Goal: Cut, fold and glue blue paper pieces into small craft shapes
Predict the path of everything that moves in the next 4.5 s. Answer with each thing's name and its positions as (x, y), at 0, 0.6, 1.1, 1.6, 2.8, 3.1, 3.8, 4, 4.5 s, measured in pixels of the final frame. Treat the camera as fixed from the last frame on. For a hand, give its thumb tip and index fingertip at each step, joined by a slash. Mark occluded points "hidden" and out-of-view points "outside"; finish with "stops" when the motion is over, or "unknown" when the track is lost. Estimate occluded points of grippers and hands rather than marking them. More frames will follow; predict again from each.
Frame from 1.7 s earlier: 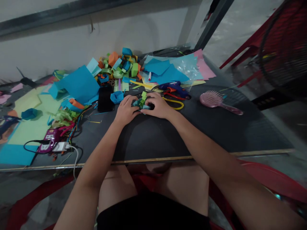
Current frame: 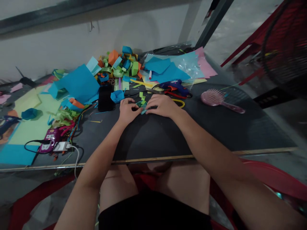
light blue paper box with green folded strip: (142, 105) (143, 103) (142, 104) (141, 104) (125, 104) (125, 104) (146, 101) (152, 97) (151, 100)
dark blue folded paper box: (117, 96) (117, 96) (117, 96) (117, 96) (117, 96) (121, 96) (115, 92) (128, 98) (142, 107)
left hand: (141, 108)/(137, 110) (144, 111)/(141, 112) (143, 113)/(140, 111) (143, 111)/(140, 111) (114, 97)/(111, 96) (117, 97)/(117, 96) (109, 91)/(112, 90) (120, 93)/(121, 92) (136, 102)/(139, 100)
right hand: (144, 112)/(145, 112) (144, 109)/(146, 111) (144, 110)/(145, 110) (144, 110)/(143, 110) (171, 83)/(182, 74) (158, 90)/(164, 81) (145, 107)/(145, 107) (147, 99)/(148, 98) (143, 101)/(139, 101)

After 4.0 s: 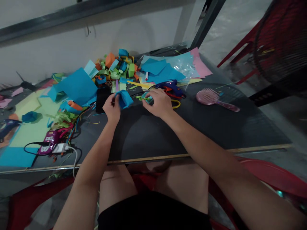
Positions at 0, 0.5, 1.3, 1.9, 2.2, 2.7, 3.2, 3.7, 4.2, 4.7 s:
light blue paper box with green folded strip: (146, 98) (146, 101) (145, 105) (141, 111) (144, 107) (144, 104) (143, 105) (143, 106) stops
dark blue folded paper box: (124, 99) (137, 108) (130, 104) (119, 100) (95, 105) (120, 100) (117, 104) (110, 106) stops
left hand: (117, 95)/(117, 94) (132, 103)/(135, 101) (124, 95)/(140, 97) (107, 90)/(124, 91) (84, 100)/(94, 98) (126, 98)/(118, 94) (122, 95)/(122, 96) (127, 97)/(126, 101) (129, 101)/(121, 101) (131, 103)/(122, 104)
right hand: (143, 100)/(144, 98) (139, 102)/(136, 102) (145, 97)/(139, 88) (136, 116)/(135, 113) (139, 108)/(138, 106) (141, 104)/(138, 102) (140, 107)/(137, 103) (140, 108)/(137, 105) stops

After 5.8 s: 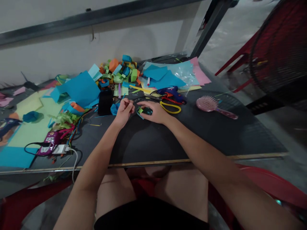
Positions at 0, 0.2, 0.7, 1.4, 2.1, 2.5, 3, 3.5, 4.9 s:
left hand: (135, 103)/(127, 104) (134, 102)/(126, 104) (133, 103)/(126, 104) (130, 101)/(123, 104) (127, 103)/(122, 106) (137, 105)/(133, 106) (142, 111)/(138, 112) stops
right hand: (141, 115)/(137, 105) (141, 115)/(136, 105) (141, 115)/(136, 106) (140, 114)/(136, 107) (140, 115)/(136, 109) (142, 107)/(139, 106) (142, 111)/(140, 112) (143, 111)/(144, 114) (141, 112)/(144, 108)

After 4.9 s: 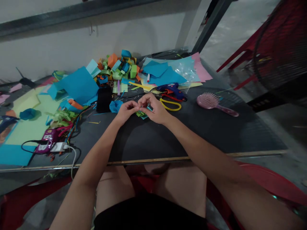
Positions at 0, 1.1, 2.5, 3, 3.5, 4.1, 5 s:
light blue paper box with green folded strip: (144, 113) (144, 113) (144, 113) (144, 113) (143, 111) (142, 109) (144, 105)
dark blue hot glue gun: (170, 89) (170, 89) (170, 89) (170, 89) (170, 89) (169, 87) (157, 85)
left hand: (141, 108)/(138, 109) (141, 109)/(137, 108) (135, 102)/(139, 106) (141, 110)/(140, 109) (141, 113)/(140, 107) (138, 106)/(133, 104) (138, 107)/(136, 99)
right hand: (140, 109)/(143, 105) (140, 109)/(143, 108) (150, 97)/(150, 96) (146, 102)/(145, 102) (147, 101)/(145, 101) (167, 91)/(180, 87) (156, 94)/(159, 89)

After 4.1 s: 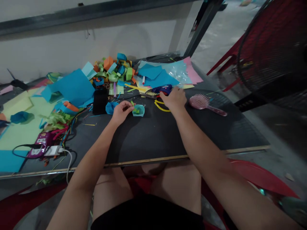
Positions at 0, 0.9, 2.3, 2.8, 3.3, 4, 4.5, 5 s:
light blue paper box with green folded strip: (138, 111) (140, 107) (138, 108) (138, 107) (137, 108) (132, 106) (139, 101) (136, 104)
dark blue folded paper box: (111, 108) (111, 108) (111, 108) (111, 108) (111, 108) (111, 108) (111, 106) (121, 104)
dark blue hot glue gun: (164, 89) (152, 88) (150, 91) (166, 81) (165, 89) stops
left hand: (135, 108)/(130, 106) (134, 109)/(132, 101) (133, 107)/(126, 103) (133, 106)/(125, 104) (134, 107)/(127, 103) (134, 110)/(131, 99) (112, 105)/(111, 96) (117, 103)/(117, 100)
right hand: (162, 93)/(174, 89) (151, 96)/(154, 91) (149, 97)/(152, 93) (160, 89)/(175, 80) (140, 102)/(141, 99) (133, 105)/(133, 106) (144, 94)/(144, 96) (139, 101)/(138, 101)

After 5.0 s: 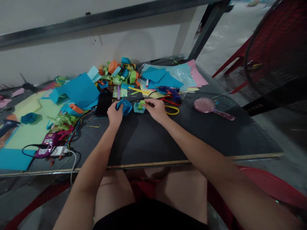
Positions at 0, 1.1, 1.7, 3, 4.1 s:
dark blue folded paper box: (125, 107) (138, 108) (140, 108) (139, 107) (137, 105)
left hand: (121, 105)/(121, 102) (134, 105)/(136, 102) (136, 105)/(138, 102) (137, 106)/(138, 103) (132, 103)/(133, 101)
right hand: (142, 103)/(141, 103) (140, 107)/(141, 111) (141, 107)/(142, 109) (142, 107)/(142, 106) (139, 109)/(137, 108)

